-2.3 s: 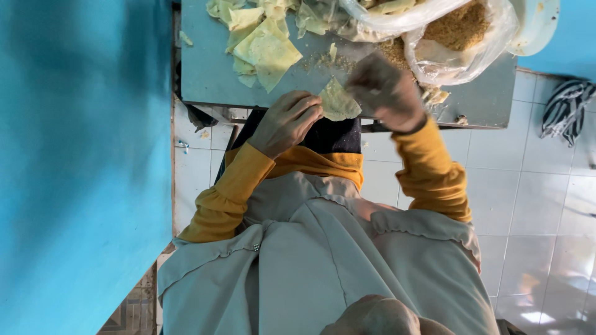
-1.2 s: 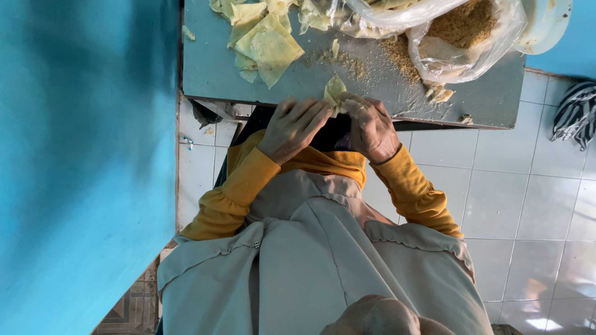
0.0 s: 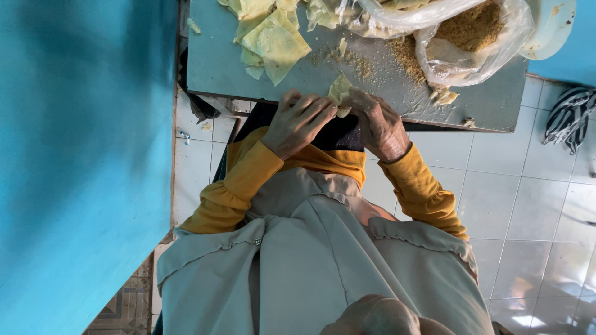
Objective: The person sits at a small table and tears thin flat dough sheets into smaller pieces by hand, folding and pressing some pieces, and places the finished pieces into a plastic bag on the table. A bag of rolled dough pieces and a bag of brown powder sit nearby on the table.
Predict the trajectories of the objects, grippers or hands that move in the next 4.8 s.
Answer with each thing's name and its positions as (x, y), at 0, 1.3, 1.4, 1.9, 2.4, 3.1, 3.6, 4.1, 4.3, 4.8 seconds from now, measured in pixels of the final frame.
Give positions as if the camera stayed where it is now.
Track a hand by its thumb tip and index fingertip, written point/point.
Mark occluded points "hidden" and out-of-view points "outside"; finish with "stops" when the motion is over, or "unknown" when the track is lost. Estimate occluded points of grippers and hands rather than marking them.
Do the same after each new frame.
triangular dough wrapper: (278, 47) (278, 47) (278, 47) (278, 47) (278, 47) (278, 47) (278, 47) (278, 47) (284, 47) (281, 33)
left hand: (326, 113)/(332, 105) (337, 109)/(336, 102) (334, 104)/(335, 98) (332, 93)/(330, 90) (329, 94)/(327, 90) (328, 108)/(328, 97) (324, 97)/(323, 77) (272, 50)/(273, 16) (252, 42)/(257, 16) (249, 39)/(261, 23)
right hand: (357, 110)/(354, 95) (351, 106)/(361, 76) (348, 113)/(356, 81) (356, 92)/(353, 52) (353, 86)/(358, 45) (350, 100)/(352, 73) (352, 103)/(348, 69) (369, 56)/(387, 18) outside (301, 60)/(290, 37)

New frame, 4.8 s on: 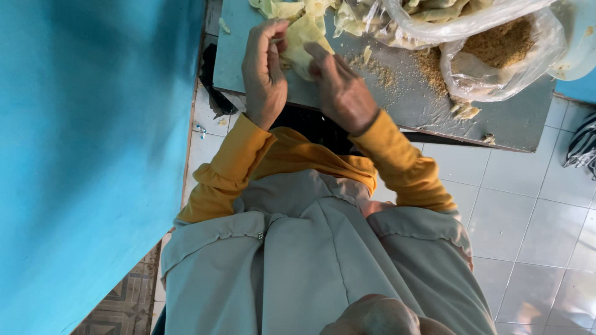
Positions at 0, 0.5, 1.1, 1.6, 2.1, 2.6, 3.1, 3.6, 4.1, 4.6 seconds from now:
triangular dough wrapper: (305, 42) (364, 96) (360, 98) (362, 95) (362, 95) (361, 94) (363, 93) (355, 93) stops
small torn dough scrap: hidden hidden hidden hidden hidden hidden hidden (335, 30) (335, 6) (337, 12)
left hand: (274, 43)/(287, 29) (339, 117)/(345, 98) (336, 123)/(338, 104) (337, 123)/(344, 107) (341, 124)/(348, 108) (343, 121)/(349, 106) (345, 118)/(349, 104) (332, 32)/(331, 17) outside outside
right hand: (321, 66)/(313, 45) (424, 108)/(414, 93) (454, 143)/(444, 112) (408, 101)/(379, 90) (386, 97)/(371, 74) (393, 81)/(374, 87) (355, 19)/(349, 18) (348, 26)/outside (346, 14)/outside (351, 3)/outside

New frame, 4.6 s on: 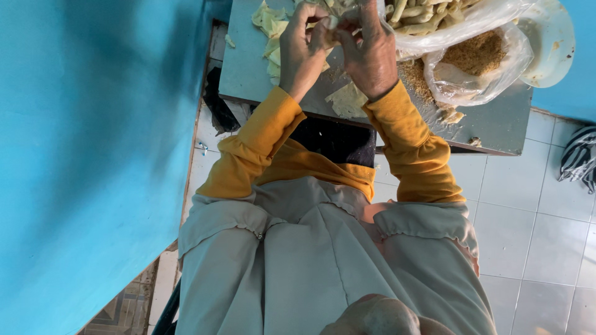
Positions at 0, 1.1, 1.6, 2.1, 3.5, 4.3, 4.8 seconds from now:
small torn dough scrap: (332, 30) (327, 33) (312, 35) (349, 57) hidden hidden hidden
left hand: (329, 12)/(330, 6) (332, 35)/(331, 19) (312, 39)/(312, 23) (344, 59)/(343, 44) (331, 118)/(334, 109) (325, 108)/(325, 102) (329, 107)/(323, 101)
right hand: (344, 22)/outside outside (365, 3)/(360, 2) (357, 75)/(373, 30) (410, 96)/(416, 85) (464, 47)/(465, 41) (377, 89)/(382, 83)

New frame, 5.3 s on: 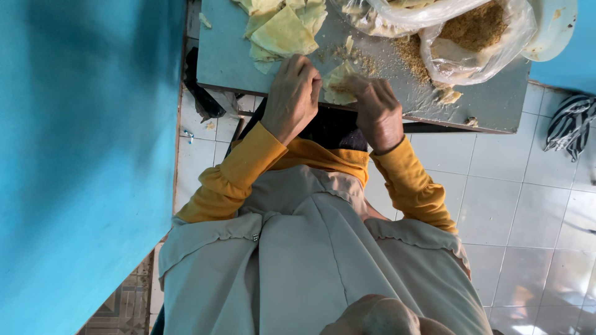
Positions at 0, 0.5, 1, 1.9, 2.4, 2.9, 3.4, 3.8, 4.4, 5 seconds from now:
left hand: (317, 83)/(313, 79) (325, 78)/(326, 73) (323, 82)/(328, 70) (324, 80)/(330, 73) (332, 87)/(333, 80) (330, 104)/(325, 91) (332, 84)/(327, 82) (326, 93)/(333, 83) (330, 86)/(333, 74) (334, 83)/(330, 79)
right hand: (360, 89)/(351, 79) (370, 87)/(367, 72) (369, 91)/(373, 62) (371, 86)/(361, 62) (354, 90)/(355, 65) (348, 107)/(350, 81) (349, 85)/(348, 74) (354, 82)/(352, 62) (357, 74)/(352, 54) (349, 85)/(355, 47)

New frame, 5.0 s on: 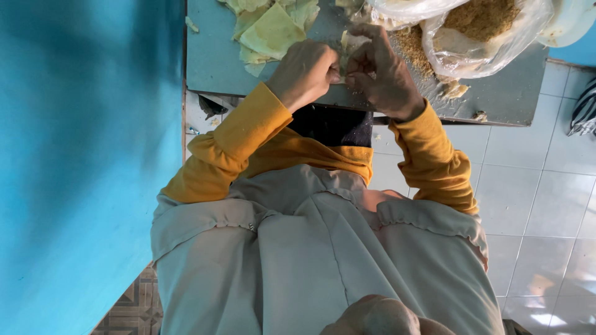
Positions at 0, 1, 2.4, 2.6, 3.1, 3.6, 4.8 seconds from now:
left hand: (335, 74)/(331, 71) (332, 90)/(334, 73) (240, 14)/outside (241, 17)/outside (267, 30)/(274, 18) (276, 18)/(276, 13) (281, 22)/(280, 9)
right hand: (351, 75)/(355, 35) (355, 84)/(351, 60) outside (300, 35)/(293, 13) (294, 18)/outside outside outside

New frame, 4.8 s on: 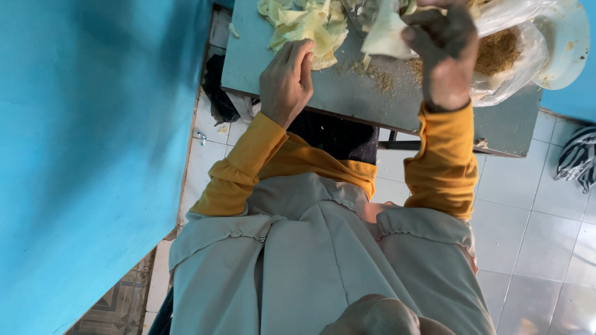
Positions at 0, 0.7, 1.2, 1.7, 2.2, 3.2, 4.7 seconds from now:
thin pale dough wrapper: (388, 35) (350, 108) (350, 110) (352, 110) (352, 111) (350, 109) (343, 117)
left hand: (308, 56)/(310, 45) (332, 129)/(332, 119) stops
right hand: (405, 32)/(418, 10) (455, 145)/(445, 122) (454, 156)/(438, 136) (455, 156)/(444, 126) (450, 157)/(437, 126) (373, 112)/(346, 93) (357, 117)/(344, 95)

